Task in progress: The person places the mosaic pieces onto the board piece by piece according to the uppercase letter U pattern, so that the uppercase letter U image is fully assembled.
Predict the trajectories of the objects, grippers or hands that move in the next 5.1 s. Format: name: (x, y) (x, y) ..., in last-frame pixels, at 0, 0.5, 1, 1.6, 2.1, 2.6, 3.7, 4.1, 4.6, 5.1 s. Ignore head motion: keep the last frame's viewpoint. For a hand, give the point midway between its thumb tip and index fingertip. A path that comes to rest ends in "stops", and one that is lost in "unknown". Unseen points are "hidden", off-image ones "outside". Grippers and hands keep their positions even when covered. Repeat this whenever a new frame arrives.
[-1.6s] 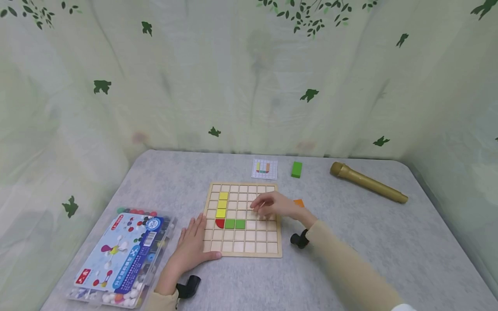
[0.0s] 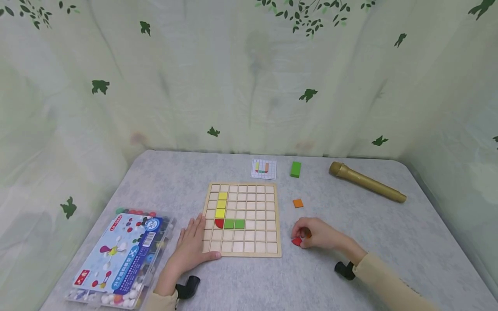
red quarter-circle tile: (296, 241) (293, 237) (278, 226) (256, 221) (250, 224) stops
right hand: (290, 242) (286, 238) (270, 224) (249, 218) (242, 219) (242, 220) (287, 195) (292, 196) (291, 203) (284, 203)

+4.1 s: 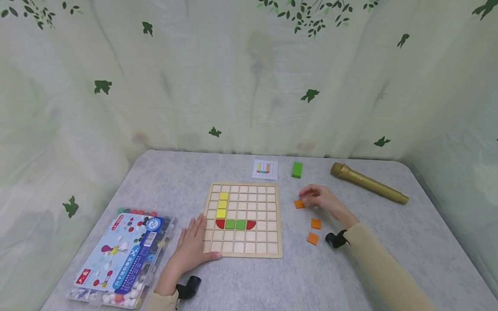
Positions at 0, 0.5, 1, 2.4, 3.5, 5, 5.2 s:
orange square tile: (299, 204) (299, 205) (293, 206) (251, 214) stops
right hand: (294, 197) (293, 204) (285, 203) (243, 212) (243, 217) (310, 208) (312, 212)

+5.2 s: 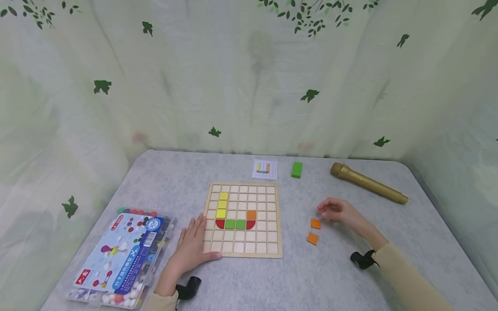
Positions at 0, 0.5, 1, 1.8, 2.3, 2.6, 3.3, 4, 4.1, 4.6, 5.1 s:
orange square tile: (315, 224) (315, 223) (315, 224) (285, 210) (260, 204) (254, 204) stops
right hand: (312, 212) (308, 221) (308, 223) (276, 206) (253, 200) (246, 200) (250, 201) (289, 204) (294, 206) (309, 219) (306, 232)

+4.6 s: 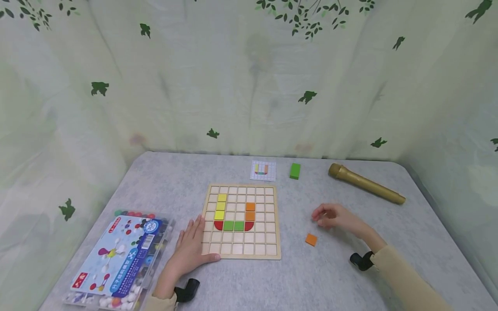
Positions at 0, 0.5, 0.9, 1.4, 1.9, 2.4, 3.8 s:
orange square tile: (311, 239) (311, 239) (311, 239) (311, 237) (293, 216) (263, 202) (250, 198)
right hand: (308, 220) (305, 233) (303, 237) (303, 234) (284, 213) (257, 199) (244, 194)

